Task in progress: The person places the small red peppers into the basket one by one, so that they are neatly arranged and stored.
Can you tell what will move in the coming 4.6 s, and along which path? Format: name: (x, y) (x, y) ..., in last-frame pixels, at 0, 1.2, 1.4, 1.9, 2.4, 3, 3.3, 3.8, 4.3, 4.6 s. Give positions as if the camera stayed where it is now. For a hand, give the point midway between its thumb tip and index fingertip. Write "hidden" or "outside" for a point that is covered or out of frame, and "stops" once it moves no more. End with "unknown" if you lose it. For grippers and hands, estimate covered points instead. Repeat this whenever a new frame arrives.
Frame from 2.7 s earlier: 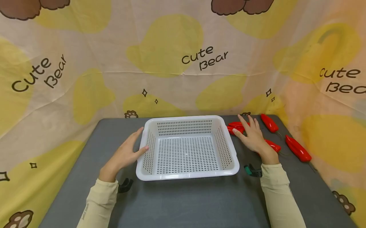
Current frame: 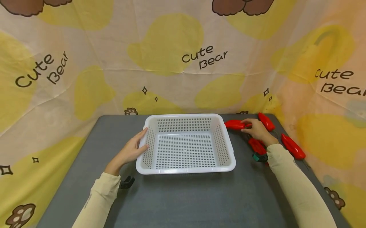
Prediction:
small red pepper: (235, 125) (248, 111) (246, 108) (240, 109) (227, 113) (216, 116) (212, 118) (203, 118) (198, 122) (199, 117)
right hand: (240, 126) (253, 108) (251, 105) (243, 101) (230, 101) (216, 101) (211, 105) (204, 110) (200, 110) (200, 106)

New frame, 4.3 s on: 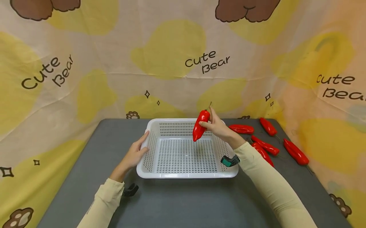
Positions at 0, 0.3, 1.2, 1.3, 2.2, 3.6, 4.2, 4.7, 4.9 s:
small red pepper: (201, 125) (202, 120) (174, 119) (171, 122) (164, 140) (160, 157) stops
right hand: (203, 113) (203, 110) (172, 112) (169, 115) (159, 133) (156, 150) (155, 152) (157, 145) (158, 140)

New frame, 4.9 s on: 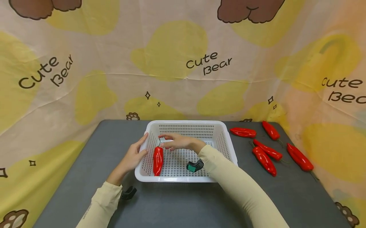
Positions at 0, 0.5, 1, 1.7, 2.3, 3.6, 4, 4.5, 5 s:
small red pepper: (244, 132) (244, 132) (244, 132) (244, 132) (244, 132) (244, 132) (244, 132) (237, 129) (238, 128)
right hand: (157, 142) (168, 131) (181, 120) (203, 112) (218, 110) (237, 124) (239, 126) (238, 127) (235, 127)

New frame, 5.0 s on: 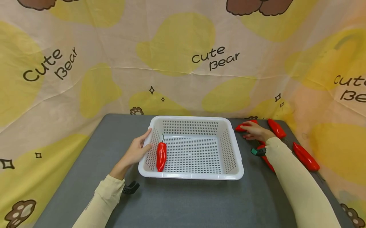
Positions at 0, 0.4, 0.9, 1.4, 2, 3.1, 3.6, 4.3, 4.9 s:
small red pepper: (245, 127) (250, 122) (257, 121) (259, 120) (249, 114) (225, 116) (213, 116) (191, 117) (174, 125)
right hand: (240, 125) (243, 124) (251, 123) (257, 116) (244, 111) (222, 112) (211, 111) (189, 112) (171, 120)

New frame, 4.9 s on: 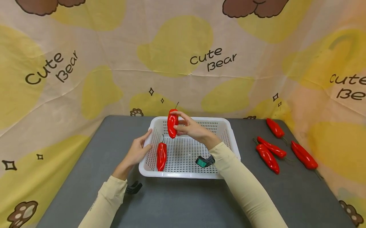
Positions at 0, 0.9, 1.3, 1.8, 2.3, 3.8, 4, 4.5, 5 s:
small red pepper: (173, 124) (170, 145) (172, 149) (171, 157) stops
right hand: (171, 120) (167, 141) (167, 146) (167, 154) (167, 157) (169, 150) (170, 148) (168, 155) (170, 146)

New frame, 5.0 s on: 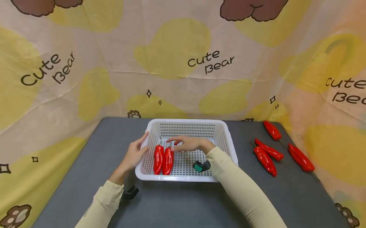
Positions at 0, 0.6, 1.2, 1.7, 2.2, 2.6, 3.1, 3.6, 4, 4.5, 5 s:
small red pepper: (265, 160) (265, 160) (265, 160) (265, 160) (265, 160) (265, 160) (265, 160) (263, 160) (262, 150) (245, 137) (216, 126)
right hand: (167, 148) (185, 133) (204, 129) (223, 132) (241, 141) (256, 151) (259, 158) (258, 159) (259, 145) (243, 131) (213, 121)

